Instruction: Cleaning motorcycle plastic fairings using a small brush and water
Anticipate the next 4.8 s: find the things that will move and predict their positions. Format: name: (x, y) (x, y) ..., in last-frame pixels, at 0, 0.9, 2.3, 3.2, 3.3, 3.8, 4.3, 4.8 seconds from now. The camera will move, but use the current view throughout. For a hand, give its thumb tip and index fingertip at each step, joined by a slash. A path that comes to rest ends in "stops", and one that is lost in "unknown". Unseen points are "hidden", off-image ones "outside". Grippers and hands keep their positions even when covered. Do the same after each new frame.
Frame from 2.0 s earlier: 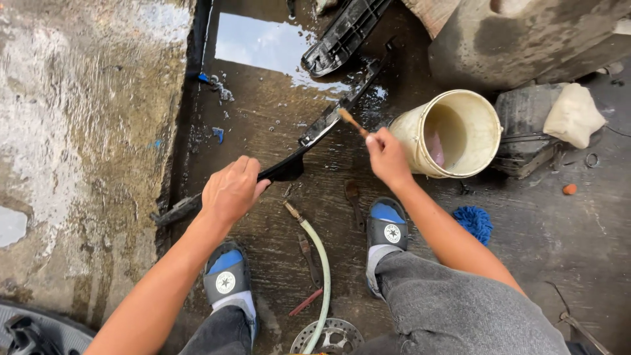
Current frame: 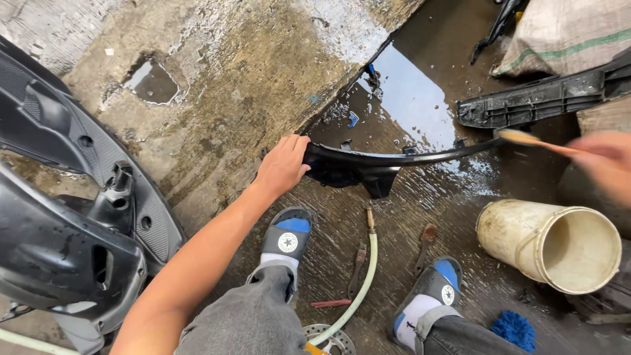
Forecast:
long black plastic fairing panel: (380, 164) (368, 165) (370, 166) (366, 164) (367, 165) (364, 166) (370, 166) (380, 166)
orange toothbrush: (547, 146) (354, 147) (369, 154) (358, 146) (367, 151) (358, 149) (362, 150) (430, 167)
right hand: (541, 159)/(538, 149) (373, 154)/(374, 155) (386, 161)/(388, 161) (377, 154)/(379, 153) (385, 154)/(389, 155) (376, 153)/(376, 154) (384, 154)/(385, 156) (449, 180)/(450, 181)

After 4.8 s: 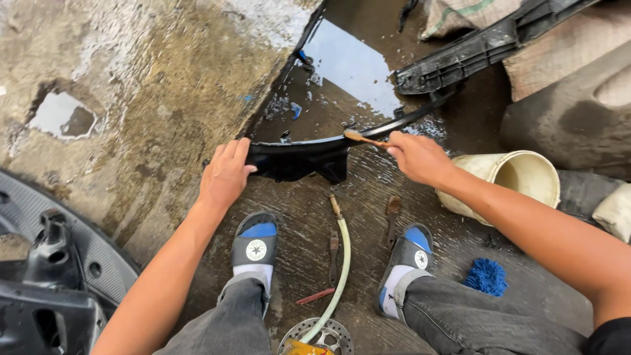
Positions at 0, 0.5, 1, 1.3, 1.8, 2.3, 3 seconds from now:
orange toothbrush: (373, 142) (366, 129) (357, 135) (371, 130) (374, 127) (389, 132) (427, 124)
right hand: (393, 151)/(395, 152) (382, 132)/(384, 132) (381, 133)/(383, 133) (394, 129)/(397, 129) (392, 129)/(393, 133) (406, 143)/(407, 144) (433, 135)/(430, 142)

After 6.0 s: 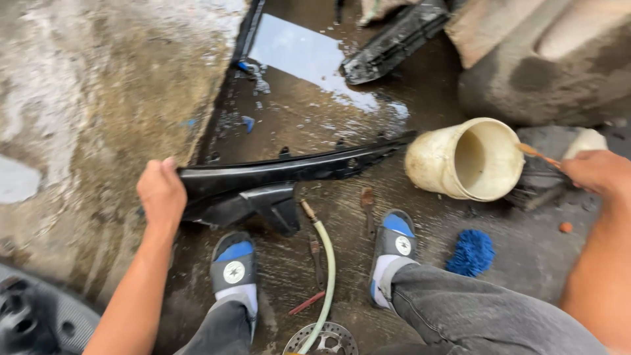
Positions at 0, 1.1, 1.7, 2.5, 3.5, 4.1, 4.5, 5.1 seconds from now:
long black plastic fairing panel: (276, 177) (261, 162) (247, 162) (252, 178) (251, 162) (253, 160) (260, 159) (263, 159)
orange toothbrush: (547, 160) (431, 81) (230, 148) (187, 153) (233, 150) (250, 144) (299, 137) (313, 135)
left hand: (169, 161)/(169, 174) (229, 188)/(170, 153) (220, 182)/(167, 157) (218, 180)/(165, 158) (220, 184)/(182, 153) stops
right hand: (566, 167)/(574, 183) (455, 99)/(447, 78) (256, 149)/(244, 151) (218, 154)/(203, 153) (259, 149)/(253, 152) (274, 139)/(268, 143) (323, 136)/(318, 136) (339, 128)/(332, 133)

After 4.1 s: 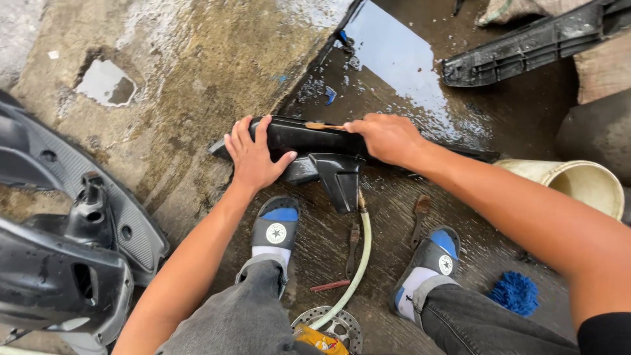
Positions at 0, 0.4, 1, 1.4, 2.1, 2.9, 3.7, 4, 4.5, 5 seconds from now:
long black plastic fairing panel: (330, 143) (337, 144) (339, 145) (349, 138) (356, 144) (354, 143) (309, 135) (309, 137) (306, 135) (303, 137)
orange toothbrush: (335, 127) (382, 135) (398, 137) (434, 142) (418, 149) (461, 167) (453, 164) (454, 169) (445, 169) (430, 169)
left hand: (295, 156)/(269, 116) (297, 156)/(271, 116) (295, 156)/(270, 116) (320, 152)/(322, 112) (345, 161)/(359, 126) (350, 155)/(358, 122) (300, 150)/(307, 112) stops
right hand: (362, 130)/(352, 132) (408, 141)/(401, 140) (428, 139)/(418, 141) (461, 152)/(453, 150) (445, 163)/(433, 159) (474, 186)/(468, 174) (469, 185)/(463, 171) (466, 189)/(459, 180) (454, 188)/(450, 178) (442, 186)/(438, 179)

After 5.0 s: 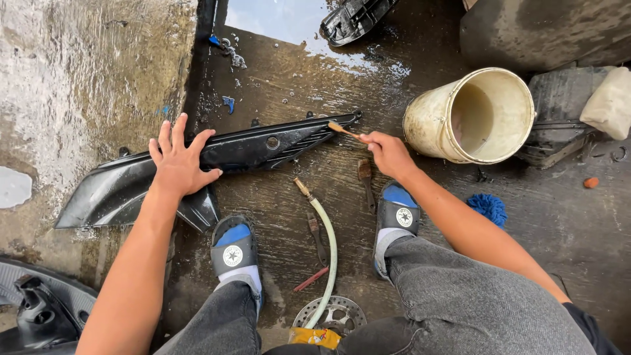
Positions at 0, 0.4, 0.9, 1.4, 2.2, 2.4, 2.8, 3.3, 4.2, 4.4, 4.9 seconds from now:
orange toothbrush: (351, 134) (349, 136) (334, 133) (340, 131) (377, 130) (451, 107) (475, 128) (416, 103) (334, 140) (327, 140) (336, 138)
right hand: (368, 146)/(362, 141) (375, 141)/(364, 139) (354, 127)/(350, 132) (357, 129)/(353, 131) (400, 144)/(395, 136) (483, 131)/(470, 122) (495, 137)/(486, 135) (448, 114)/(434, 106) (352, 141)/(350, 140) (346, 141)/(343, 140) (355, 140)/(353, 138)

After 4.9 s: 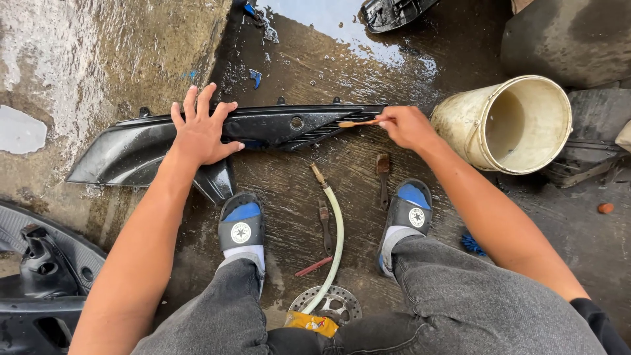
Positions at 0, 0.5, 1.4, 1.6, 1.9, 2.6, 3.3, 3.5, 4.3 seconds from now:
orange toothbrush: (363, 122) (336, 132) (347, 135) (334, 136) (340, 136) (334, 143) (316, 143) (304, 145) (334, 141)
right hand: (382, 127)/(380, 125) (355, 133)/(353, 133) (363, 139)/(363, 137) (350, 139)/(351, 139) (356, 138)/(356, 139) (351, 145)/(351, 145) (337, 138)/(334, 138) (324, 142)/(320, 140) (355, 144)/(352, 140)

